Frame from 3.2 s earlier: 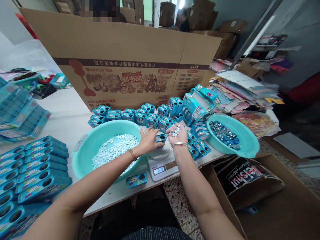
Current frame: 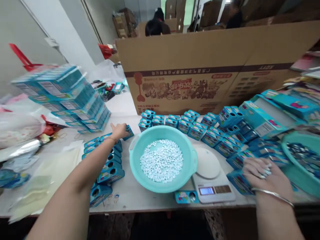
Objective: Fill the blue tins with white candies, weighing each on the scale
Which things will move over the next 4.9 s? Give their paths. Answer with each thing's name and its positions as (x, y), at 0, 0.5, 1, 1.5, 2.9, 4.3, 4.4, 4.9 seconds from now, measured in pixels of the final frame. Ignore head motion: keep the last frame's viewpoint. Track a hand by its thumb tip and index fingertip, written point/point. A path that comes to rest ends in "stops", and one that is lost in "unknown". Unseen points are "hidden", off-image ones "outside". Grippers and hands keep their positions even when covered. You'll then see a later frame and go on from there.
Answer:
blue candy tin: (186, 197) (193, 196) (223, 164) (222, 165) (215, 158) (117, 145) (116, 142) (127, 136)
handful of white candies: hidden (271, 182) (293, 197) (296, 194) (242, 156) (204, 156) (205, 159) (224, 174)
left hand: (129, 132)/(127, 129) (194, 207)/(199, 193) (224, 168)/(218, 160) (207, 161)/(197, 126) (214, 165)/(211, 155) (125, 145)/(118, 137) (119, 142)/(113, 135) (126, 137)/(126, 129)

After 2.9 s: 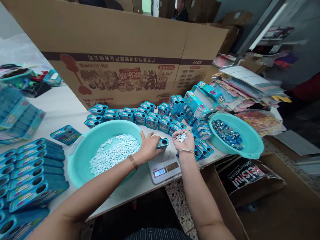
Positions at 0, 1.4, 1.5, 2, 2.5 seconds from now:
blue candy tin: (162, 143) (1, 161) (11, 156) (56, 142) hidden
handful of white candies: (182, 137) (151, 144) (153, 146) (166, 155) (176, 154)
left hand: (163, 149)/(162, 141) (43, 152)/(33, 144) (38, 150)/(27, 143) (63, 141)/(63, 132) (95, 127)/(100, 117)
right hand: (184, 128)/(185, 132) (149, 136)/(153, 137) (151, 138)/(155, 139) (164, 145)/(168, 147) (172, 146)/(176, 147)

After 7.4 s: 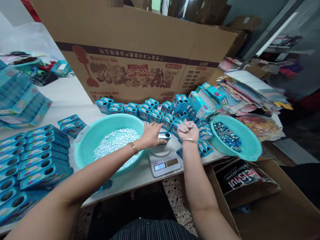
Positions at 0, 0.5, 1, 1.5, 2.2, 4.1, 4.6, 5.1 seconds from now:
blue candy tin: (164, 137) (162, 140) (164, 136) (165, 137) (165, 136) (164, 137) (53, 120) (76, 128)
handful of white candies: (189, 127) (214, 145) (205, 142) (180, 127) (183, 128) hidden (190, 151) (190, 157)
left hand: (166, 142)/(164, 125) (160, 139)/(158, 122) (166, 141)/(165, 125) (166, 142)/(165, 127) (166, 142)/(166, 132) (166, 140)/(166, 135) (56, 126)/(49, 119) (74, 132)/(73, 127)
right hand: (189, 120)/(192, 126) (213, 139)/(217, 145) (205, 135)/(207, 143) (184, 119)/(183, 125) (188, 119)/(186, 126) unknown

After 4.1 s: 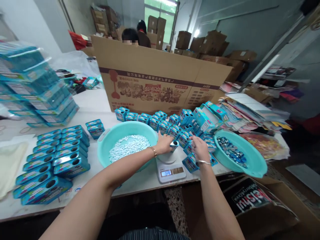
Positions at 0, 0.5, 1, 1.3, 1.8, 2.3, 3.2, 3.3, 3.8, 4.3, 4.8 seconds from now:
blue candy tin: (173, 145) (92, 120) (101, 129) (97, 131) (94, 135) stops
blue candy tin: (113, 185) (113, 185) (113, 185) (113, 185) (113, 185) (168, 158) (172, 148) (172, 148) (174, 148) stops
handful of white candies: hidden (197, 158) (197, 163) (198, 163) (192, 162) (205, 167) (205, 162) (203, 160) (190, 144) (185, 140) (185, 140)
left hand: (175, 148)/(174, 143) (96, 124)/(91, 119) (101, 132)/(100, 128) (97, 133)/(98, 124) (106, 193)/(101, 172) (168, 163)/(168, 155) (133, 176)/(121, 160) (137, 173)/(128, 156) (176, 154)/(174, 139) (178, 149)/(177, 143) (177, 148)/(177, 142)

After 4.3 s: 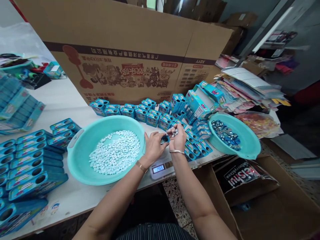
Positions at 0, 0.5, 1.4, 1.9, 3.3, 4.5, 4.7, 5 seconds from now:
handful of white candies: (174, 132) (174, 132) (183, 133) (175, 133) (203, 146) (183, 135) (178, 133) (175, 133)
left hand: (167, 142)/(167, 135) (166, 142)/(166, 135) (163, 152)/(163, 140) (165, 145)/(163, 135) (158, 151)/(156, 138) (155, 144)/(149, 130) (158, 145)/(153, 131) (163, 145)/(159, 132)
right hand: (179, 122)/(175, 127) (180, 121)/(176, 126) (188, 122)/(185, 127) (182, 120)/(177, 127) (204, 138)/(207, 144) (187, 127)/(187, 131) (183, 123)/(181, 128) (180, 120)/(177, 126)

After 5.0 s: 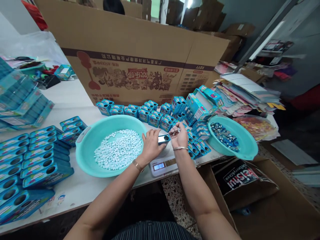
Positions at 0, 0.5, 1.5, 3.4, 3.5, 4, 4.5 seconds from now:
blue candy tin: (163, 139) (164, 139) (162, 141) (28, 140) (32, 139) (65, 141) (66, 143)
handful of white candies: (176, 131) (178, 131) (200, 148) hidden (193, 154) (199, 160) (212, 165)
left hand: (164, 143)/(161, 130) (166, 142)/(164, 133) (161, 153)/(162, 143) (48, 143)/(33, 135) (43, 142)/(30, 137) (71, 144)/(68, 139) (129, 152)/(125, 131)
right hand: (180, 120)/(178, 126) (184, 122)/(182, 126) (204, 140)/(205, 145) unknown

